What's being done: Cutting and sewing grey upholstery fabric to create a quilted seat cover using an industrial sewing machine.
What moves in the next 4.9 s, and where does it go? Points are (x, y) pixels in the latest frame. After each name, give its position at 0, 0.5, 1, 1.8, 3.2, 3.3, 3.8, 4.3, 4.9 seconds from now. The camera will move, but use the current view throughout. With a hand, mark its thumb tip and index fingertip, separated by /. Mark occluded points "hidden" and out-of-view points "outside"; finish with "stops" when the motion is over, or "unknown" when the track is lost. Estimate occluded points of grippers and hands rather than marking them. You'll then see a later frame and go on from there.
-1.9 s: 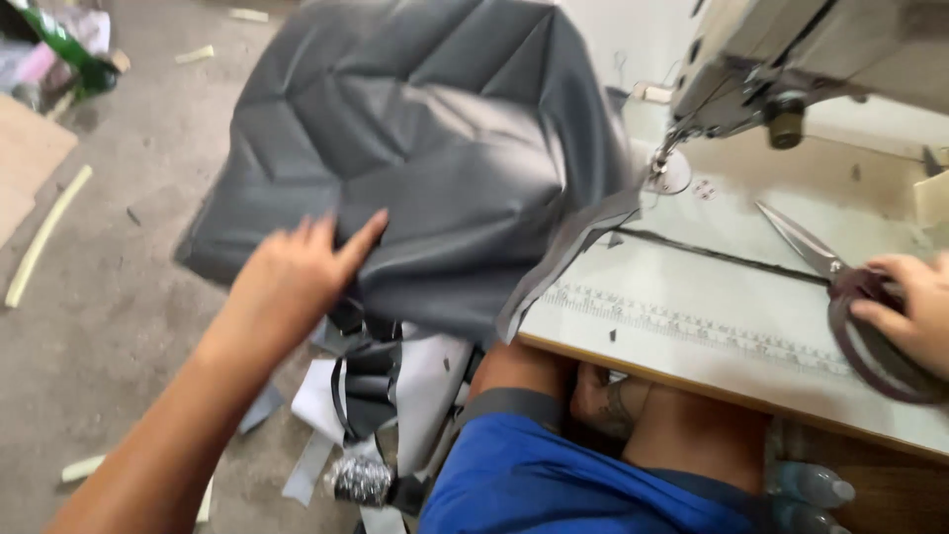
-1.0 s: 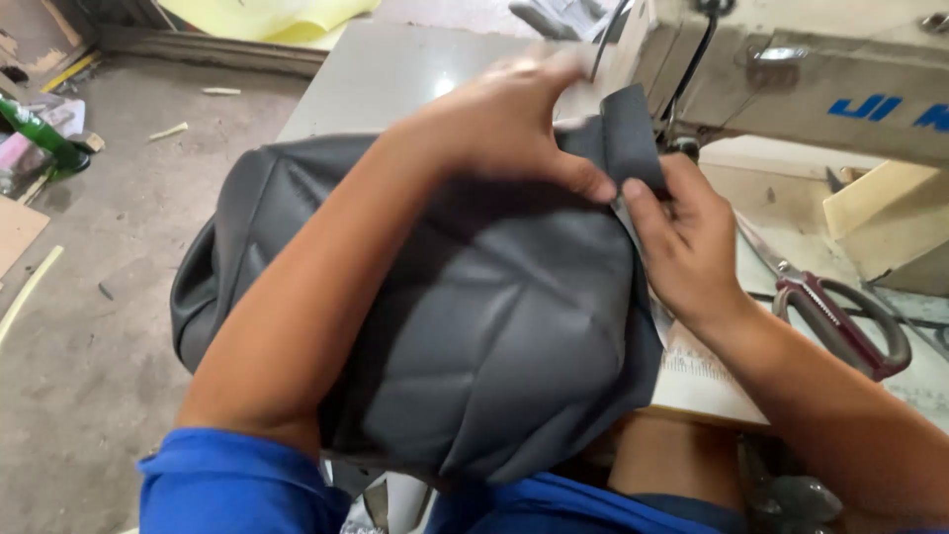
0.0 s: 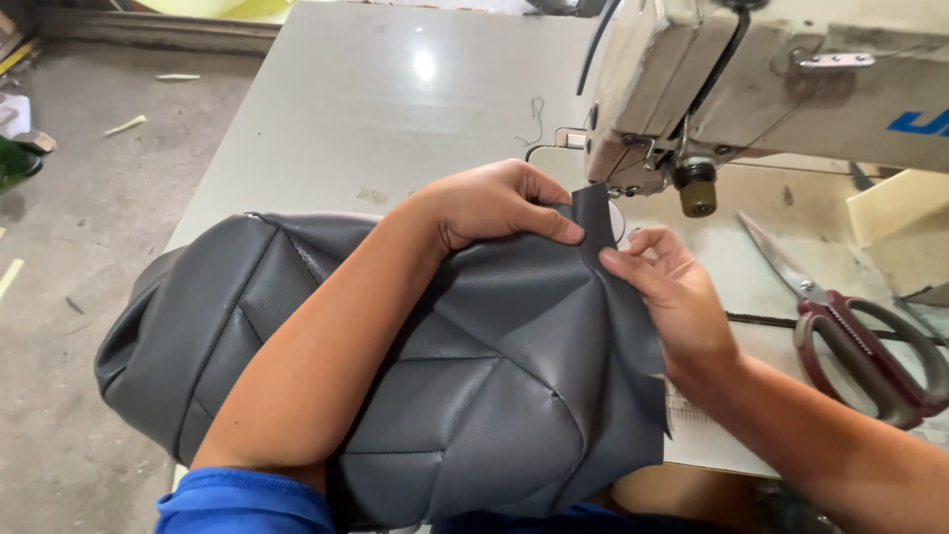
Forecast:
grey quilted seat cover: (385, 363) (381, 372) (372, 351) (376, 346) (374, 331) stops
left hand: (581, 245)/(574, 238) (575, 239)/(565, 219) (574, 249)/(557, 218) (571, 265)/(582, 249) (588, 257)/(571, 248) (588, 256)/(572, 249) (579, 254)/(573, 248) (588, 254)/(574, 251) (590, 250)/(576, 246)
right hand: (608, 249)/(628, 256) (572, 267)/(574, 276) (566, 274)/(559, 287) (580, 284)/(574, 292) (615, 215)/(625, 224) (649, 208)/(670, 222) (590, 216)/(618, 214) (682, 182)/(693, 186) (682, 189)/(687, 185)

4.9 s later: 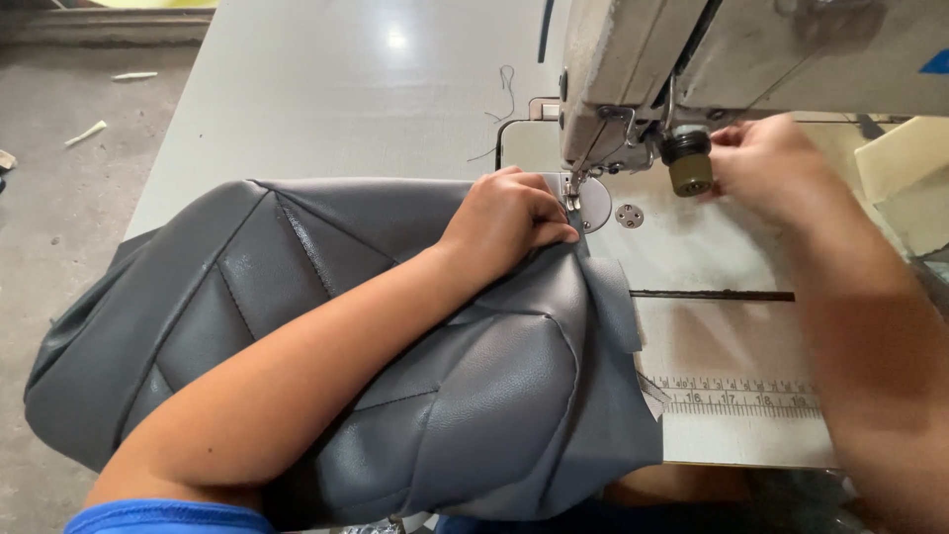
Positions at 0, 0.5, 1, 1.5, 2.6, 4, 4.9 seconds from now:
grey quilted seat cover: (353, 349) (353, 345) (353, 360) (298, 246) (306, 242) (307, 252) (300, 269)
left hand: (580, 234)/(564, 231) (567, 219)/(558, 210) (97, 433)/(93, 356) outside (587, 321)/(579, 318) (577, 309)/(591, 272) (564, 362)/(578, 314)
right hand: (677, 157)/(682, 152) (600, 275)/(615, 282) (628, 263)/(573, 265) (632, 284)/(612, 276) (607, 296)/(613, 280) (587, 350)/(588, 344) (582, 311)/(572, 299)

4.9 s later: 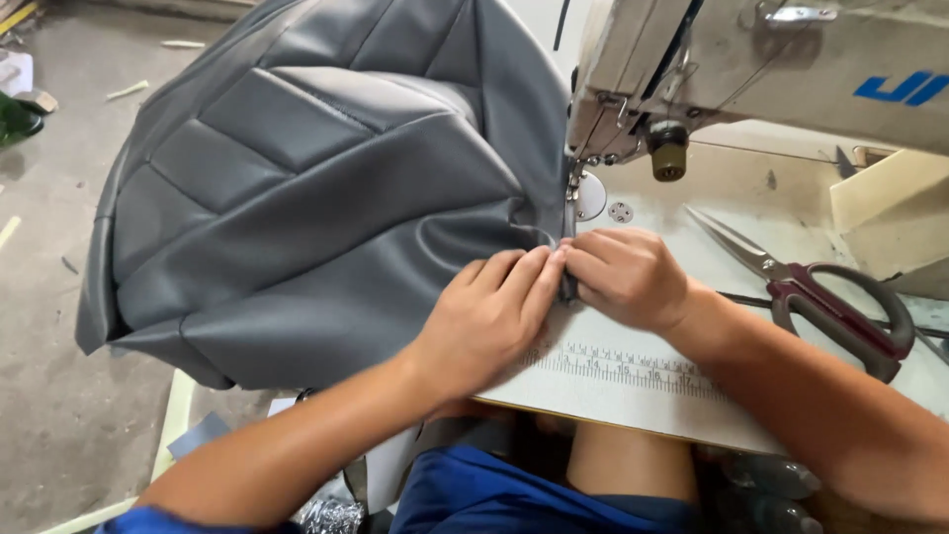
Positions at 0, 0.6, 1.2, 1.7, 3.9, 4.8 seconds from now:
grey quilted seat cover: (334, 185) (334, 171) (331, 163) (330, 159) (279, 211) (281, 219)
large maroon-handled scissors: (801, 289) (801, 289) (801, 289) (801, 289) (801, 282) (579, 407)
left hand: (542, 296)/(560, 256) (568, 293)/(549, 297) (549, 264)/(560, 228) (541, 258)/(555, 237) (468, 346)/(424, 343) (464, 342)/(449, 354)
right hand: (565, 265)/(559, 258) (589, 281)/(563, 268) (562, 255)/(565, 252) (561, 243)/(564, 231) (865, 308)/(874, 268) (589, 388)/(549, 398)

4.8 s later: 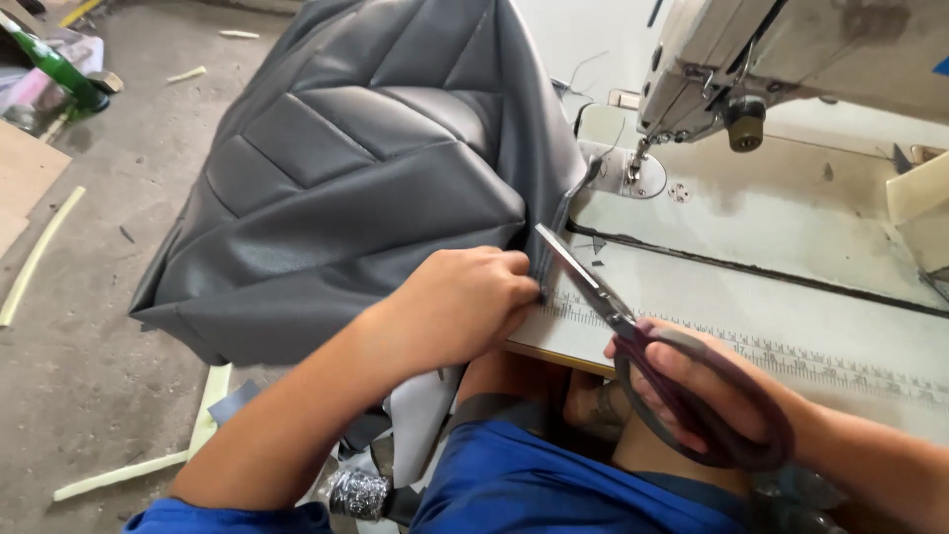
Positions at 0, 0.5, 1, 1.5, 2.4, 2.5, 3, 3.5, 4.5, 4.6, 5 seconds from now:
grey quilted seat cover: (371, 178) (367, 179) (364, 197) (366, 200) (367, 198) (366, 197) (365, 197) (366, 200) (342, 152) (359, 145) (423, 161)
large maroon-handled scissors: (652, 353) (762, 284) (671, 291) (657, 288) (682, 363) (685, 374) (672, 387) (668, 364) (799, 277) stops
left hand: (527, 304)/(511, 316) (575, 164)/(579, 155) (571, 244)/(573, 218) (582, 247)/(577, 232) (581, 235)/(582, 226) (577, 233)/(576, 223) (579, 233)/(575, 221) (576, 233)/(568, 220) (452, 125)/(451, 121) (548, 41)/(542, 40) (430, 173)/(441, 131)
right hand: (652, 348)/(606, 362) (724, 299)/(751, 242) (638, 327)/(654, 242) (624, 321)/(639, 264) (712, 352)/(626, 359) (709, 359)/(630, 368) (697, 373)/(617, 385) (685, 378)/(614, 361) (783, 318)/(792, 280) (485, 419)/(486, 357) (512, 431)/(514, 384)

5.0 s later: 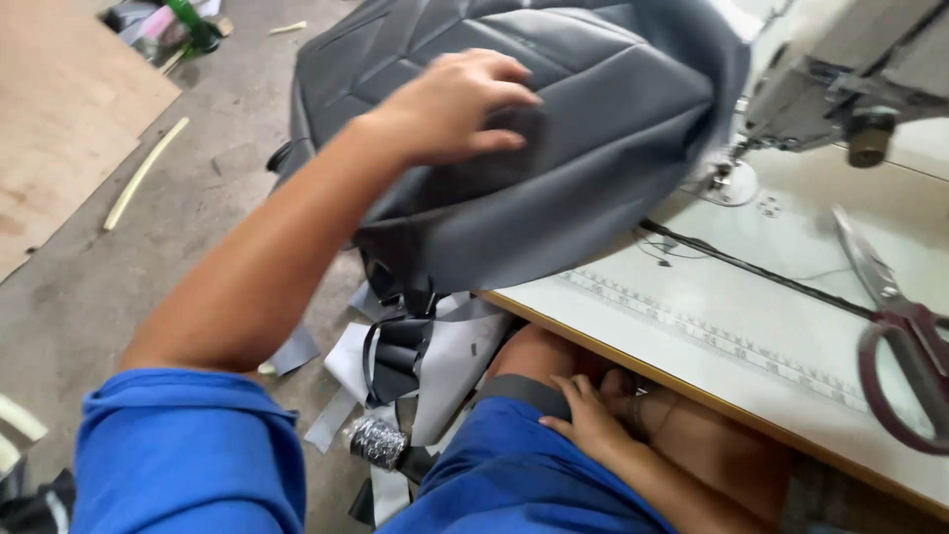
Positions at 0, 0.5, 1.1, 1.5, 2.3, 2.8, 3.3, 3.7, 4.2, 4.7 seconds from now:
grey quilted seat cover: (512, 133) (524, 130) (512, 195) (501, 186) (449, 188) (437, 219) (446, 220) (492, 231) (483, 218) (482, 221)
grey fabric binding strip: hidden (551, 395) (593, 378) (635, 428) (651, 354) (712, 369) (735, 506) (761, 388) (737, 402) (745, 395)
left hand: (516, 147)/(535, 106) (343, 161)/(308, 110) (437, 293)/(426, 272) (536, 284)/(553, 200) (340, 170)/(296, 135) (632, 219)/(652, 154) (621, 215)/(616, 205) (734, 200)/(737, 175) (771, 188)/(757, 149) (702, 214)/(701, 182)
right hand: (540, 418)/(550, 374) (558, 415)/(552, 385) (596, 361)/(619, 316) (603, 347)/(586, 300) (654, 256)/(619, 209) (682, 246)/(675, 188) (723, 481)/(723, 469) (686, 251)/(689, 244) (718, 228)/(709, 229) (714, 226)/(718, 246)

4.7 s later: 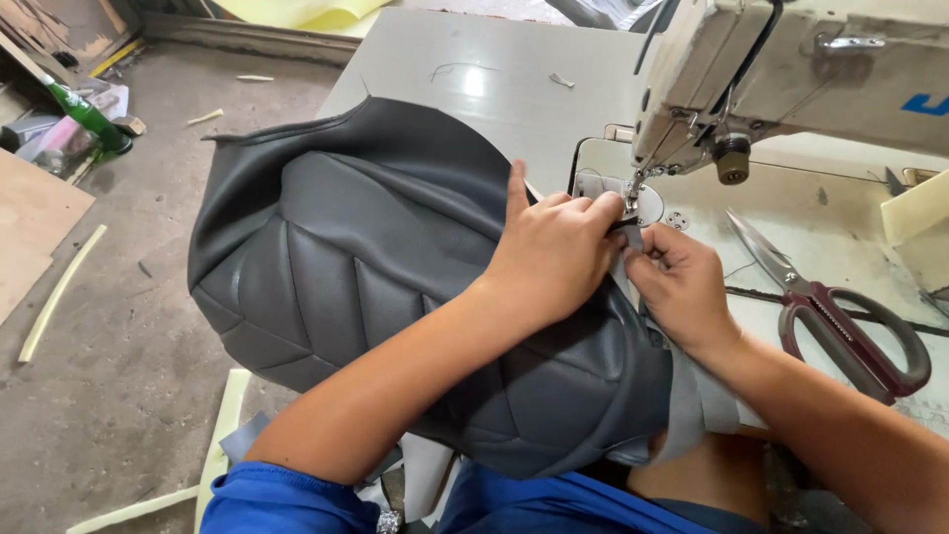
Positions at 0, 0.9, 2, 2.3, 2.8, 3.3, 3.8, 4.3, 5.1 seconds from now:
grey quilted seat cover: (423, 289) (427, 294) (431, 282) (423, 286) (431, 288) (443, 290) stops
grey fabric binding strip: (694, 400) (583, 388) (567, 362) (578, 363) (693, 317) (727, 299) (732, 277) (772, 257) (738, 193)
left hand: (615, 246)/(607, 220) (629, 240)/(618, 201) (620, 227)/(603, 233) (624, 241)/(612, 227) (628, 236)/(614, 211) (604, 216)/(610, 212) (608, 235)/(616, 232) (618, 226)/(619, 231) (611, 217)/(615, 228)
right hand: (630, 252)/(637, 269) (527, 352)/(565, 343) (545, 360)/(572, 351) (581, 382)/(587, 366) (658, 250)/(631, 226) (667, 256)/(628, 222) (664, 259)/(631, 237) (773, 207)/(794, 181) (615, 183)/(645, 202)

